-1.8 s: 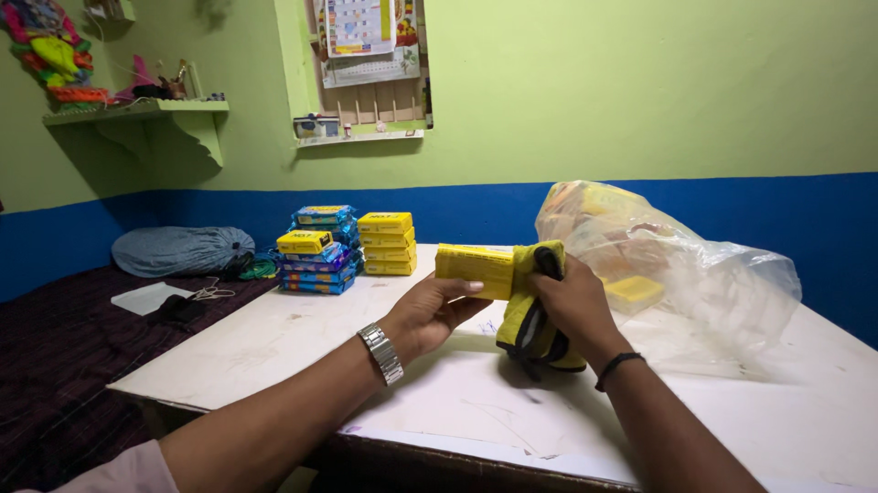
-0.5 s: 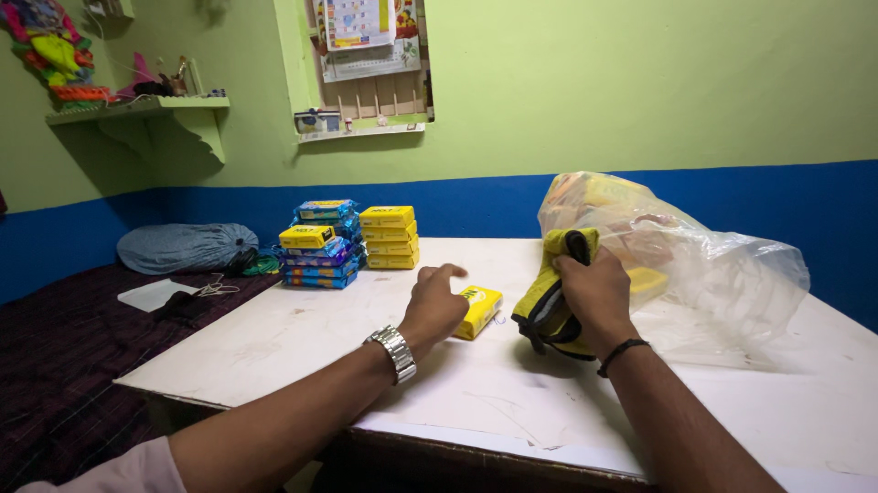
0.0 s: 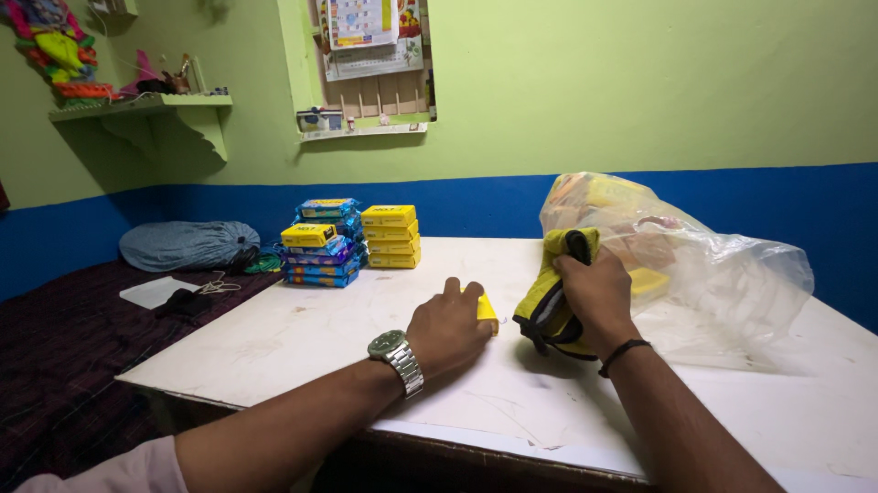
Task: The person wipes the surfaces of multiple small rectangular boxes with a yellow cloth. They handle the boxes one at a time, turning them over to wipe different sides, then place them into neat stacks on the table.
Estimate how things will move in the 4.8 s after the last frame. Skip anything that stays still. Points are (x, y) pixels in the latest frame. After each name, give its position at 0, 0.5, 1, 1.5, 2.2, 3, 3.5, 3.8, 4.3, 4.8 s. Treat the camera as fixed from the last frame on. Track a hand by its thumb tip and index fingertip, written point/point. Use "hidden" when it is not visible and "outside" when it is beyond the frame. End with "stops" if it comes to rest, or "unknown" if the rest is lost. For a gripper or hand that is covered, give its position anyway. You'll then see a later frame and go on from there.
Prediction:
yellow No.1 soap box: (483, 314) (467, 306) (396, 274) (393, 273) (384, 269) stops
left hand: (492, 324)/(476, 295) (455, 311)/(453, 297) (430, 291)/(406, 271) (431, 288)/(400, 275) (421, 286)/(391, 273) (413, 290)/(389, 273) (418, 286)/(396, 264) (418, 282)/(392, 265) (418, 286)/(390, 271) (418, 286)/(392, 273)

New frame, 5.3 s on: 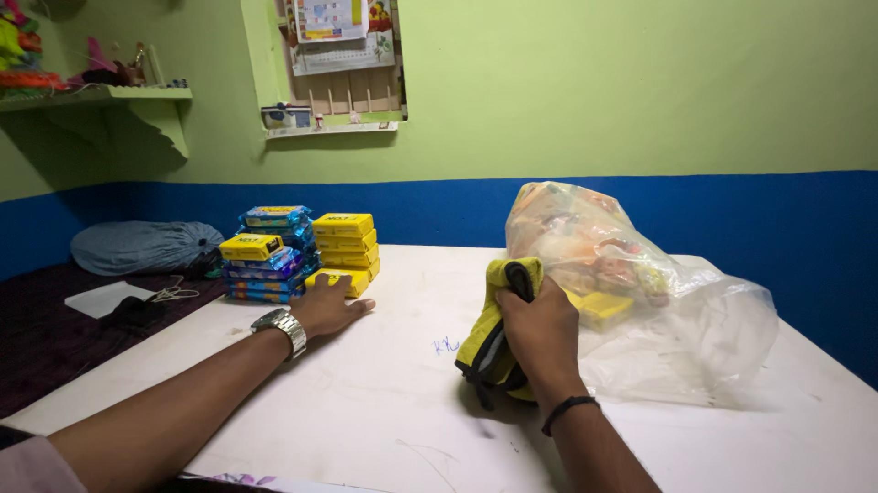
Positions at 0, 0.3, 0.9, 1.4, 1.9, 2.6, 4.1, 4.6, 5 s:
left hand: (371, 305)/(347, 281) (374, 307)/(349, 280) (379, 306)/(354, 274) (387, 303)/(365, 271) (369, 298)/(349, 270) (373, 287)/(356, 261) (376, 288)/(355, 254) (373, 279)/(356, 247) (364, 259)/(343, 225)

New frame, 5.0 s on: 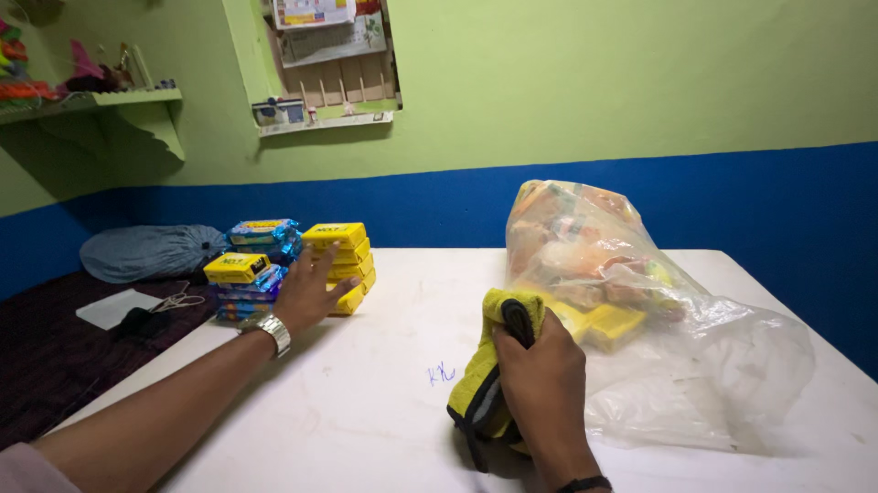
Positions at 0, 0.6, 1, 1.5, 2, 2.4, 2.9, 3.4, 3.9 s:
yellow cloth with black trim: (491, 370) (495, 372) (495, 373) (496, 373) (494, 372) (496, 377) (492, 372) (464, 433) (633, 457)
left hand: (356, 282)/(334, 245) (366, 286)/(346, 248) (361, 285)/(339, 247) (362, 287)/(341, 251) (360, 285)/(340, 250) (363, 285)/(346, 253) (391, 271)/(374, 235) (443, 301)/(469, 338) (444, 315)/(463, 357)
right hand: (498, 329)/(516, 322) (502, 331)/(523, 322) (504, 327)/(522, 321) (503, 329)/(520, 325) (502, 329)/(519, 324) (502, 331)/(520, 326) (499, 330)/(510, 324) (466, 419)/(447, 412) (601, 427)/(641, 457)

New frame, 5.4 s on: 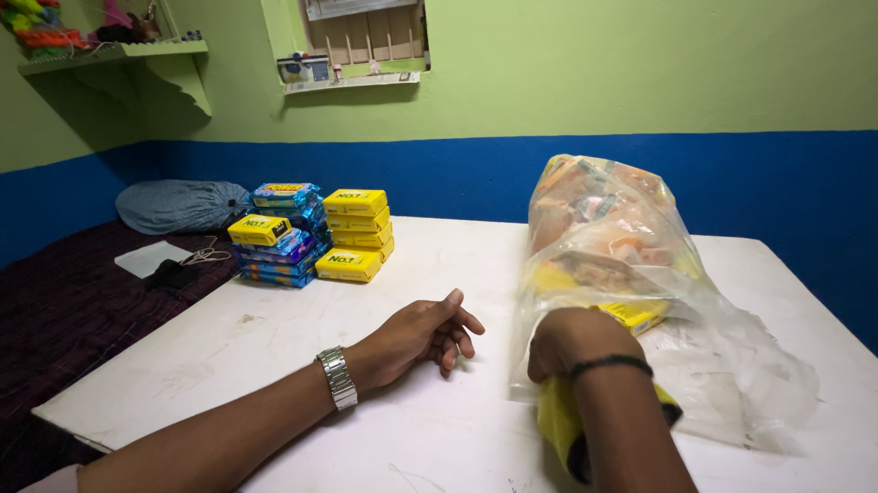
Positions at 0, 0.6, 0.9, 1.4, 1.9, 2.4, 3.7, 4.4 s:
yellow cloth with black trim: (569, 418) (635, 449) (608, 409) (555, 366) (560, 352) (541, 357) (593, 456) (514, 406)
yellow No.1 soap box: (551, 279) (551, 279) (551, 279) (551, 279) (543, 281) hidden (520, 373) (427, 304)
clear plastic bag of packets: (634, 288) (639, 290) (633, 286) (623, 279) (620, 278) (619, 277) (626, 276) (626, 276)
left hand: (456, 289)/(475, 334) (458, 288)/(475, 332) (457, 289)/(475, 334) (455, 289)/(476, 333) (456, 290)/(475, 333) (455, 290)/(476, 333) (456, 289)/(475, 330) (398, 281)/(416, 303)
right hand: (544, 375)/(552, 356) (603, 395)/(594, 362) (582, 356)/(590, 337) (549, 327)/(554, 316) (548, 311)/(552, 296) (531, 303)/(539, 298) (532, 440)/(499, 387) (491, 315)/(499, 303)

